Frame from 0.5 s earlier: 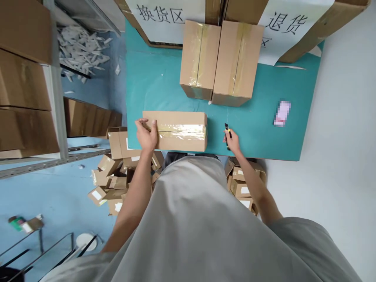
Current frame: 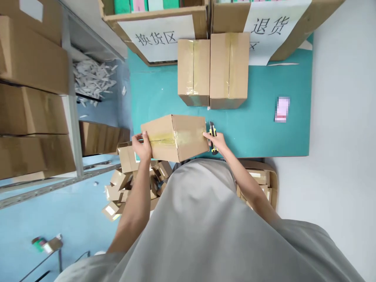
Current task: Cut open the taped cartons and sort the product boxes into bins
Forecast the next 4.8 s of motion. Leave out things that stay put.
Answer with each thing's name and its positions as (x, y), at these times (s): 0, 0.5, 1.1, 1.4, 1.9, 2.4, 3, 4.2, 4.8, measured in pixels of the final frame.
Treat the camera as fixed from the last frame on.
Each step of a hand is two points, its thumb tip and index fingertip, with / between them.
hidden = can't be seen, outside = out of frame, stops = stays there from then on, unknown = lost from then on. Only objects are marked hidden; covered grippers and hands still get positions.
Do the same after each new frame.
brown cardboard carton: (176, 138) (216, 130) (213, 132) (217, 129) (217, 129) (216, 130) (217, 131) (186, 138) (185, 137)
black and yellow utility knife: (213, 138) (242, 118) (237, 126) (203, 149) (197, 147) (203, 154) (255, 132) (219, 139) (214, 133)
left hand: (145, 131)/(143, 135) (198, 133)/(199, 128) (193, 129)/(192, 122) (193, 129)/(192, 122) (193, 130)/(192, 124) (193, 130)/(191, 125) (192, 131)/(190, 124) (211, 137)/(212, 128) (211, 137)/(212, 128)
right hand: (202, 131)/(207, 137) (233, 119)/(240, 122) (232, 130)/(233, 120) (202, 152)/(201, 142) (201, 151)/(200, 145) (207, 159)/(206, 153) (247, 136)/(246, 128) (219, 143)/(221, 128) (216, 140)/(216, 123)

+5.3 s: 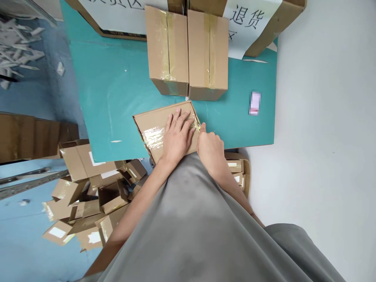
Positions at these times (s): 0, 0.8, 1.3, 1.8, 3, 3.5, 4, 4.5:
brown cardboard carton: (167, 129) (170, 132) (173, 134) (174, 132) (197, 132) stops
black and yellow utility knife: (200, 128) (201, 130) (204, 141) (215, 146) (227, 124) (179, 138) (176, 136) (193, 130)
left hand: (196, 128)/(196, 120) (194, 131)/(197, 123) (197, 133)/(199, 126) (185, 132)/(182, 118) (163, 130)/(169, 129) (173, 145)/(168, 131) stops
right hand: (206, 140)/(203, 125) (206, 143)/(204, 129) (208, 152)/(207, 136) (216, 149)/(219, 136) (226, 127)/(227, 124) (181, 140)/(177, 136) (178, 137)/(176, 134) (187, 133)/(187, 136)

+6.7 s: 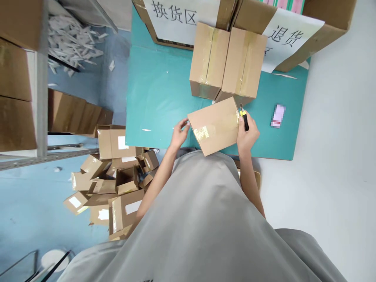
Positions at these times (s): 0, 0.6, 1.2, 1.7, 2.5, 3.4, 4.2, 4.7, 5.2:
brown cardboard carton: (215, 126) (217, 127) (217, 126) (217, 128) (205, 127) (203, 126) (204, 126) stops
black and yellow utility knife: (244, 119) (221, 136) (194, 141) (204, 160) (239, 136) (238, 135) (236, 129) (234, 137) (242, 144)
right hand: (242, 117)/(242, 109) (220, 139)/(221, 125) (197, 145)/(196, 132) (211, 163)/(207, 149) (237, 138)/(238, 129) (235, 140)/(237, 130) (233, 144)/(236, 125) (234, 151)/(237, 136) (241, 149)/(246, 140)

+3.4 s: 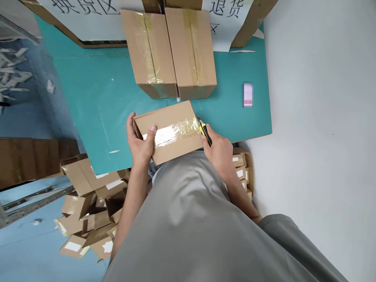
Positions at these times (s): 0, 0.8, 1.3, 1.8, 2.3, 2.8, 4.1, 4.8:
brown cardboard carton: (169, 132) (170, 132) (172, 134) (172, 132) (173, 131) (173, 131) (161, 131) (166, 134)
black and yellow utility knife: (205, 132) (202, 126) (205, 135) (215, 139) (219, 122) (213, 129) stops
left hand: (156, 128)/(134, 112) (158, 129)/(137, 114) (160, 129)/(141, 114) (158, 125)/(139, 110) (156, 125)/(137, 111) (156, 125)/(137, 111) (120, 132)/(119, 131) (133, 156)/(126, 157)
right hand: (206, 137)/(206, 125) (204, 141)/(203, 121) (207, 149)/(207, 131) (214, 144)/(219, 133) (217, 125)/(222, 120) (204, 122)/(213, 110) (191, 118)/(190, 122) (190, 114)/(190, 105)

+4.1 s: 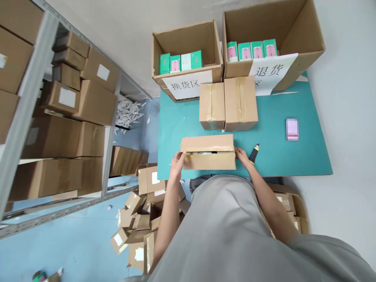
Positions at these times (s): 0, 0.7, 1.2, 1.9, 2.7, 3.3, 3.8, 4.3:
brown cardboard carton: (208, 153) (213, 155) (213, 147) (212, 156) (214, 155) (214, 153) (214, 153) hidden
green and pink product box: hidden hidden hidden hidden (222, 157) (215, 156) (212, 154) (223, 152)
left hand: (184, 150)/(183, 149) (188, 168)/(183, 168) (198, 172)/(184, 159) (212, 162)/(217, 159) (210, 159)/(211, 149) (206, 149)/(209, 147) (203, 144)/(203, 139) unknown
right hand: (233, 145)/(231, 148) (233, 142)/(234, 135) unknown

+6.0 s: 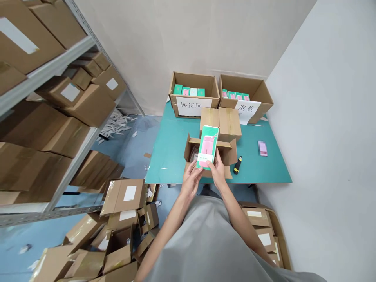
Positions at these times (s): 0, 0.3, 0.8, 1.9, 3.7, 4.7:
green and pink product box: (207, 146) (202, 154) (210, 157) (202, 145) (200, 158) (197, 162)
left hand: (202, 167)/(197, 160) (202, 176)/(198, 167) (201, 179)/(197, 172) (203, 164)/(193, 158) (200, 180)/(193, 175) (201, 182)/(190, 176)
right hand: (206, 160)/(214, 146) (203, 168)/(207, 153) (207, 172)/(218, 155) (200, 157)/(209, 144) (197, 168)/(208, 153) (196, 170)/(203, 161)

